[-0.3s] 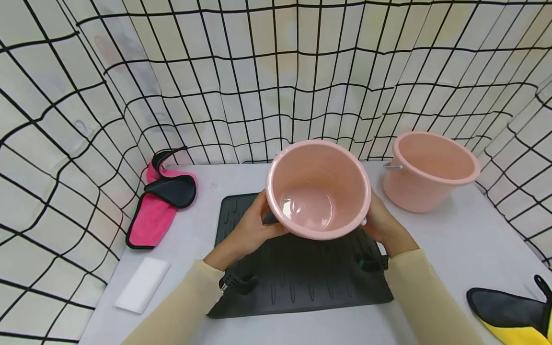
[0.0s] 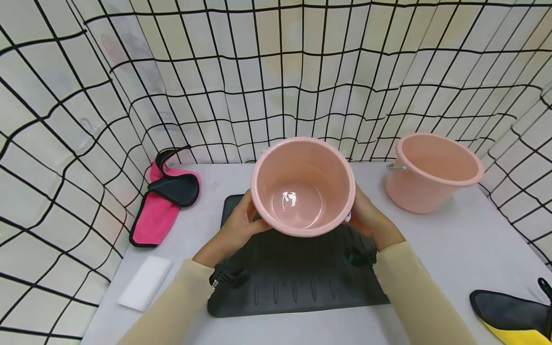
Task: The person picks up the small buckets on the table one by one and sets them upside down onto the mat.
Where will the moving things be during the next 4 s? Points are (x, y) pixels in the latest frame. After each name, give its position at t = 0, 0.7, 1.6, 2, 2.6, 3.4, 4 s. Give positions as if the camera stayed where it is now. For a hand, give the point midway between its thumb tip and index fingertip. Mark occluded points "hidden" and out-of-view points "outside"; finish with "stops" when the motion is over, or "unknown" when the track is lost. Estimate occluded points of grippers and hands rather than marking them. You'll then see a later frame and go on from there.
small pink plastic bucket: (303, 189) (275, 189) (257, 196) (253, 194) (253, 192) (249, 201) (250, 204)
left hand: (262, 200) (225, 183) (206, 179) (204, 180) (211, 186) (209, 192) (216, 202)
right hand: (324, 184) (294, 183) (280, 174) (277, 173) (276, 170) (266, 179) (264, 188)

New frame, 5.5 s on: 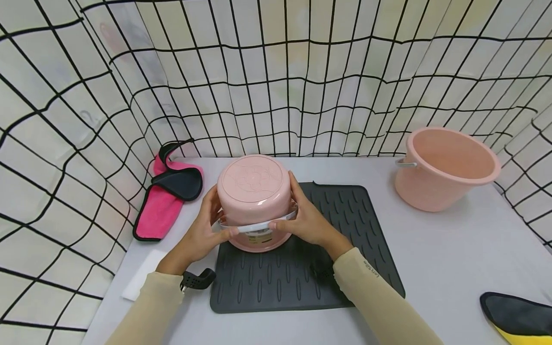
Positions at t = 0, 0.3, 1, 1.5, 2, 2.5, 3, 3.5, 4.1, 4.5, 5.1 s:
left hand: (221, 204) (220, 204) (220, 202) (223, 201) (223, 200) (223, 200) (222, 201) (217, 199) (218, 202) (214, 194) (247, 185)

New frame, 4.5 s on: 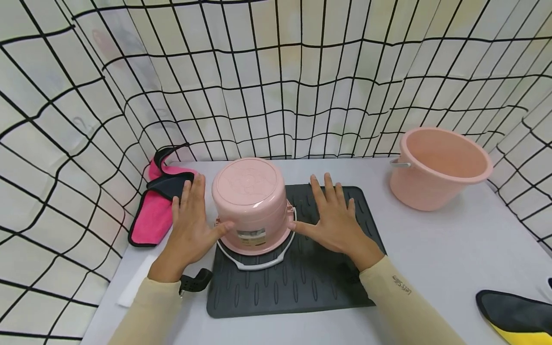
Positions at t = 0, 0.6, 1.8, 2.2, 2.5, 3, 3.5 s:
left hand: (209, 197) (239, 188) (383, 163) (388, 164) (393, 164) (401, 166) (403, 167)
right hand: (292, 199) (370, 170) unknown

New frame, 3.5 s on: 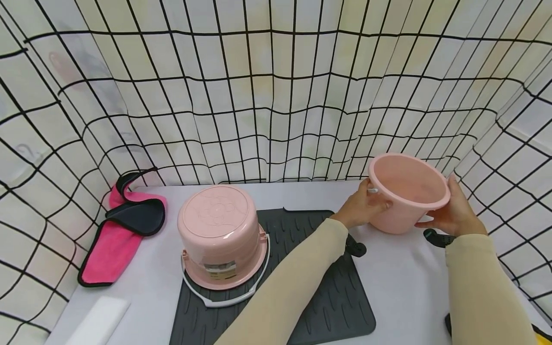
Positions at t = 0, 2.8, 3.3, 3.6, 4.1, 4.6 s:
small pink plastic bucket: (406, 193) (346, 203) (335, 210) (332, 222) (326, 230) (320, 233)
left hand: (372, 189) (300, 195) (297, 206) (293, 212) (289, 229) (284, 238)

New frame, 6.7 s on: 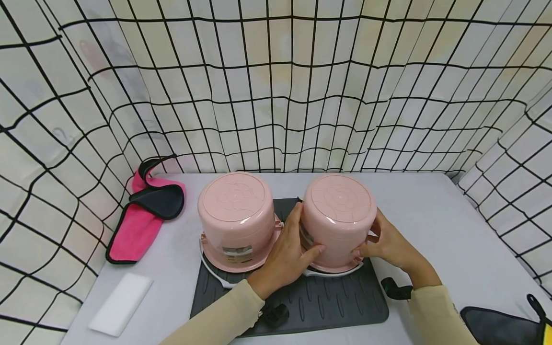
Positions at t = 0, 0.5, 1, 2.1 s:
right hand: (343, 224) (350, 222) (351, 223) (373, 224)

